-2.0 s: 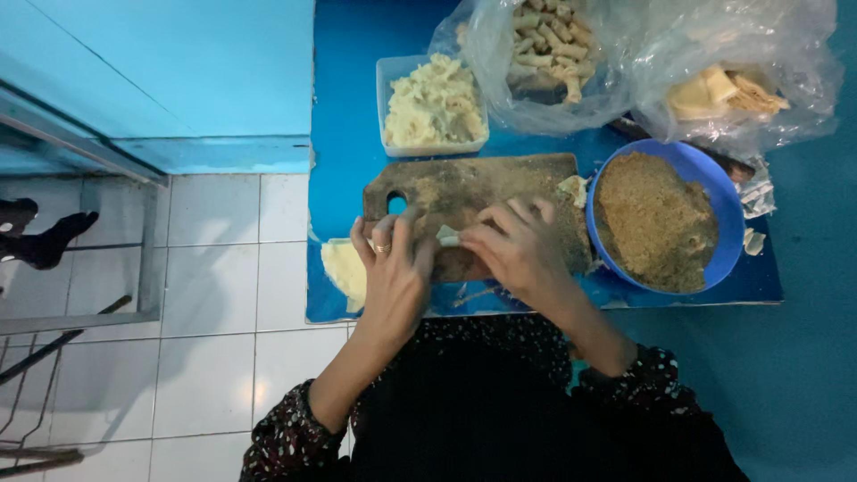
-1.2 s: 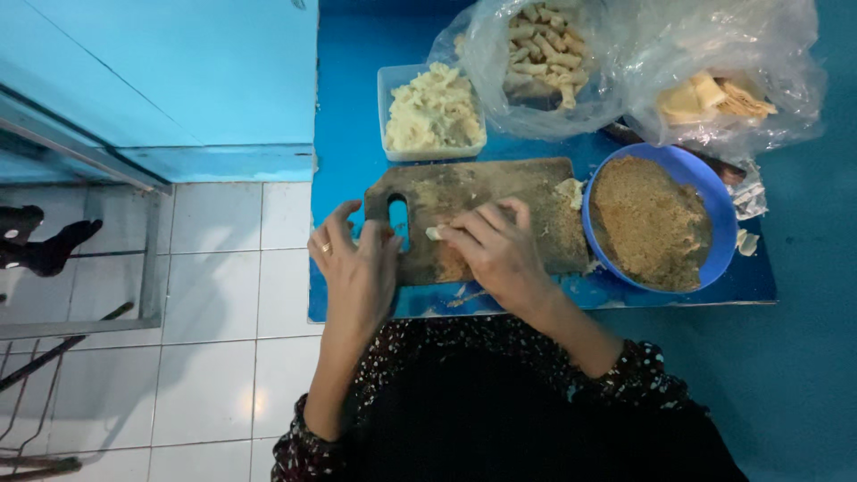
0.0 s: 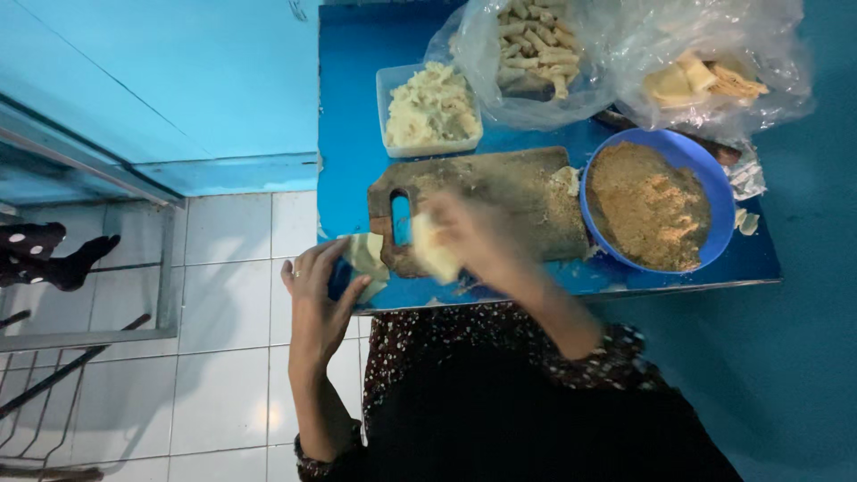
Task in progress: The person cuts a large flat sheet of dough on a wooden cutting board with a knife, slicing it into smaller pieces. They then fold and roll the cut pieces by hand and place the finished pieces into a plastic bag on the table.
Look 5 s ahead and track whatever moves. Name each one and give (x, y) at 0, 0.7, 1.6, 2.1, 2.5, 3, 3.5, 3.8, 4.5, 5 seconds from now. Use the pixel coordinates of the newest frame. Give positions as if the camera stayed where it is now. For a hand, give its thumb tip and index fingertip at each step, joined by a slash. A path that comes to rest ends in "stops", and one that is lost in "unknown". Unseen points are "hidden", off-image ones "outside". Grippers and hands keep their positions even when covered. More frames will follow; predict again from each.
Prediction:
stack of pale yellow dough sheets: (433, 248) (413, 228) (363, 249) (402, 241) (382, 253) (368, 256) (375, 258) (384, 256) (387, 257) (414, 242)
thin torn dough sheet: hidden hidden (433, 194) (426, 204) (426, 204) (414, 209) (420, 207) (427, 187) (436, 186) (441, 187)
thin pale dough sheet: hidden hidden hidden hidden (473, 195) (430, 211) (430, 210) (426, 205) (432, 201) (419, 202)
left hand: (368, 278)/(345, 242) (402, 242)/(409, 235) (345, 251)/(345, 252) (407, 255)/(403, 263) (362, 253)/(358, 259) (350, 257)/(346, 261) (360, 258)/(352, 266) (368, 258)/(362, 265) (369, 259)/(368, 269) (393, 252)/(404, 245)
right hand: (434, 231)/(432, 211) (415, 253)/(429, 223) (457, 214)/(451, 202) (428, 258)/(429, 239) (489, 186)/(485, 180) (461, 235)/(442, 223) (445, 198)/(454, 187) (442, 212)/(453, 191) (464, 203)/(452, 203) (430, 235)/(425, 225)

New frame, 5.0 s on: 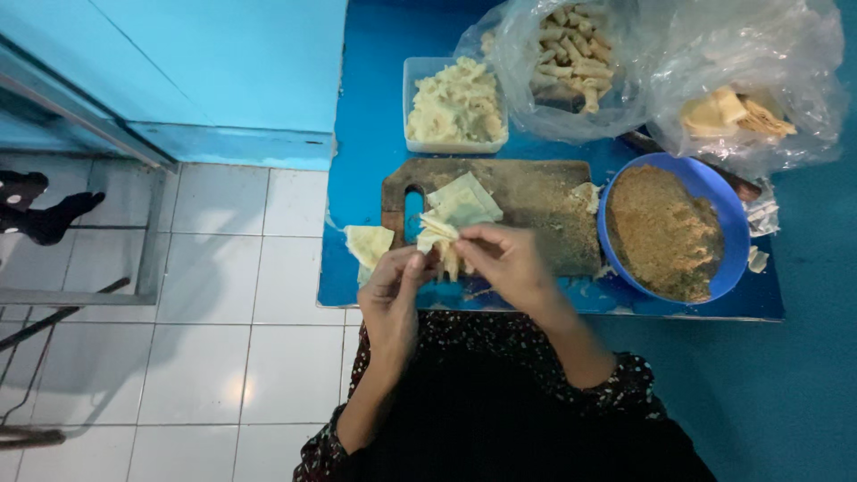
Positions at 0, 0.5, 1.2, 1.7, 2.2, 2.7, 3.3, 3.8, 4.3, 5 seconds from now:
stack of pale yellow dough sheets: (437, 249) (399, 254) (363, 252) stops
thin pale dough sheet: (441, 229) (496, 220) (460, 237) (475, 231) stops
left hand: (418, 259)/(428, 252) (389, 259)/(370, 252) (440, 255)/(445, 224) (453, 258)/(459, 224) (458, 251)/(448, 228) (460, 254)/(451, 233) (456, 253)/(458, 225) (441, 257)/(431, 244) (443, 252)/(438, 251) (451, 250)/(449, 233)
right hand: (456, 245)/(450, 234) (520, 218)/(514, 210) (476, 241)/(475, 216) (496, 151)/(501, 143) (503, 234)/(462, 214) (523, 189)/(466, 170) (618, 204)/(603, 174) (648, 253)/(624, 219) (590, 228)/(614, 196) (517, 248)/(505, 227)

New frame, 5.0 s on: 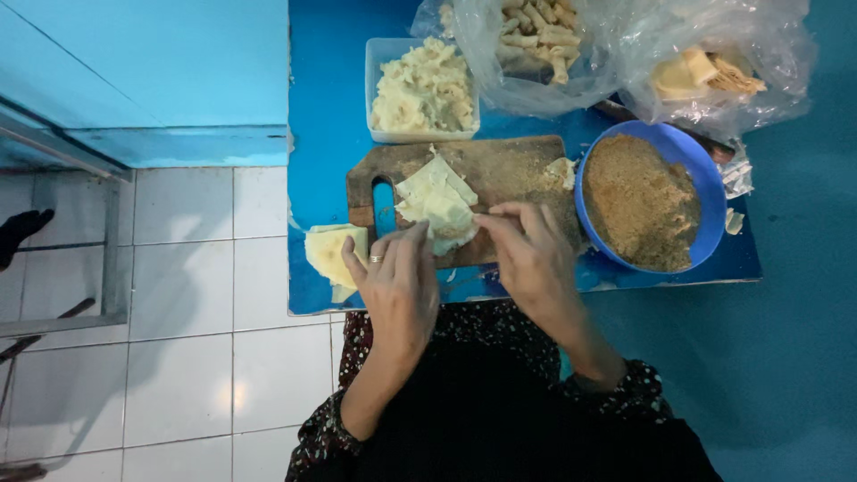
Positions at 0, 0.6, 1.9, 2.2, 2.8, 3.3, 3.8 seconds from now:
thin pale dough sheet: (446, 221) (440, 212) (428, 206) (435, 202) (431, 195) (424, 206) (449, 213)
left hand: (426, 245)/(422, 226) (433, 237)/(430, 221) (433, 236)/(428, 229) (434, 219)/(423, 218) (427, 217)/(425, 209) (424, 222)/(412, 185) (416, 227)/(416, 213)
right hand: (496, 235)/(481, 215) (463, 234)/(458, 219) (450, 228)/(444, 216) (453, 226)/(448, 216) (448, 215)/(448, 206) (439, 196)/(433, 174) (440, 189)/(445, 170)

